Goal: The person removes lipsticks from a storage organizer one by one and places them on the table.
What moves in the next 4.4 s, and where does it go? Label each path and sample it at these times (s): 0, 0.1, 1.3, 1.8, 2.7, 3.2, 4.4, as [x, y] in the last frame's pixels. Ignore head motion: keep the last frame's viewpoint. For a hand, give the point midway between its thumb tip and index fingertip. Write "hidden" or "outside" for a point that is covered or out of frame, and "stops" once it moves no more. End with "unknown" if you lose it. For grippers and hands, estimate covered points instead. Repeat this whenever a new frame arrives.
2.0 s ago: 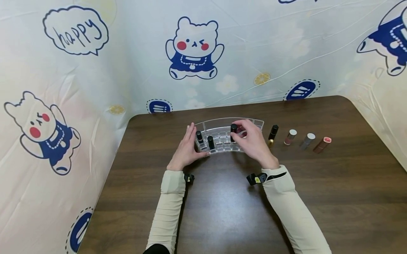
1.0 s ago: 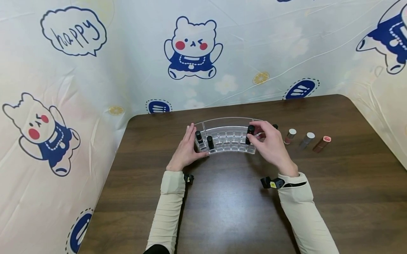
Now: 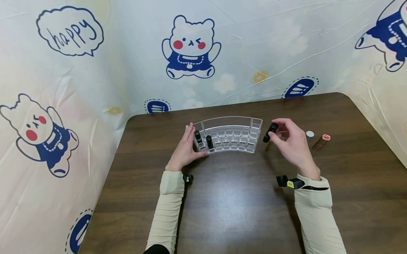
black lipstick tube: [270, 133] [273, 133] [289, 136] [292, 138] [293, 140] [291, 143] [289, 147]
right hand: [267, 128] [270, 127] [286, 132] [287, 134] [288, 137] [287, 139] [286, 143]

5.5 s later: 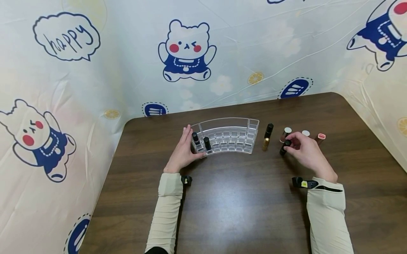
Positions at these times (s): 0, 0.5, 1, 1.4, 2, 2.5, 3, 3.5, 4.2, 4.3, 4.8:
right hand: [282, 144] [282, 144] [283, 143] [283, 143] [286, 138] [280, 135] [248, 138] [211, 143] [200, 140] stops

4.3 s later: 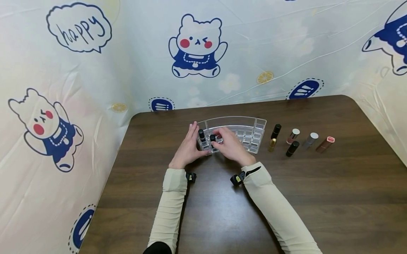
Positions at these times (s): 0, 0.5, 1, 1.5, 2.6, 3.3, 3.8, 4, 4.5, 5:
black lipstick tube: [213, 142] [213, 142] [213, 141] [214, 142] [215, 141] [216, 141] [218, 140] [220, 140] [229, 140] [239, 140]
right hand: [206, 138] [205, 139] [205, 139] [206, 139] [207, 139] [209, 138] [211, 138] [213, 138] [222, 137] [232, 136]

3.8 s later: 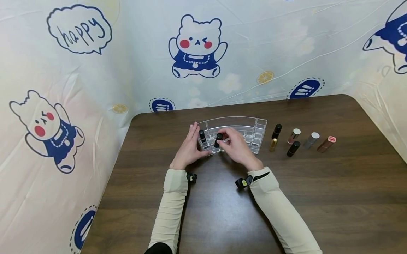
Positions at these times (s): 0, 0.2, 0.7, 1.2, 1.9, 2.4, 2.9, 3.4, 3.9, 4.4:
black lipstick tube: [219, 140] [220, 141] [229, 140] [239, 140] [252, 139] [262, 137] [274, 136] [288, 135] [298, 136] [312, 136]
right hand: [212, 138] [214, 138] [222, 137] [232, 136] [246, 135] [257, 133] [269, 132] [283, 132] [295, 132] [310, 132]

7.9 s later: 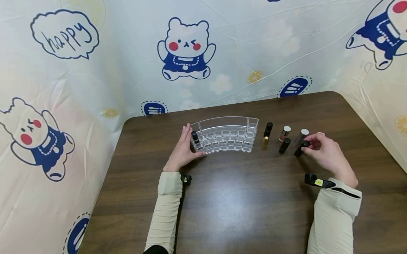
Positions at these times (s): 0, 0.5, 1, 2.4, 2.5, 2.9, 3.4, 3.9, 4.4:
right hand: [299, 146] [298, 146] [298, 145] [294, 135] [287, 134] [257, 135] [222, 139] [200, 139] [190, 135]

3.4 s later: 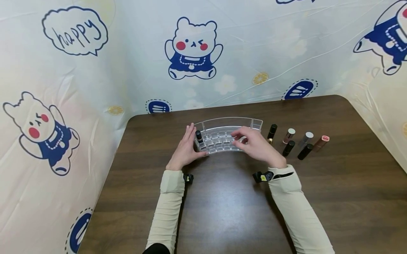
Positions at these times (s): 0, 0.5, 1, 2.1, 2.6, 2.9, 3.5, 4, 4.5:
black lipstick with silver band: [199, 137] [199, 137] [199, 137] [199, 137] [199, 138] [199, 138] [200, 135] [201, 135] [208, 133]
right hand: [227, 140] [205, 138] [195, 134] [191, 135] [191, 136] [191, 136] [193, 133] [193, 132] [199, 130]

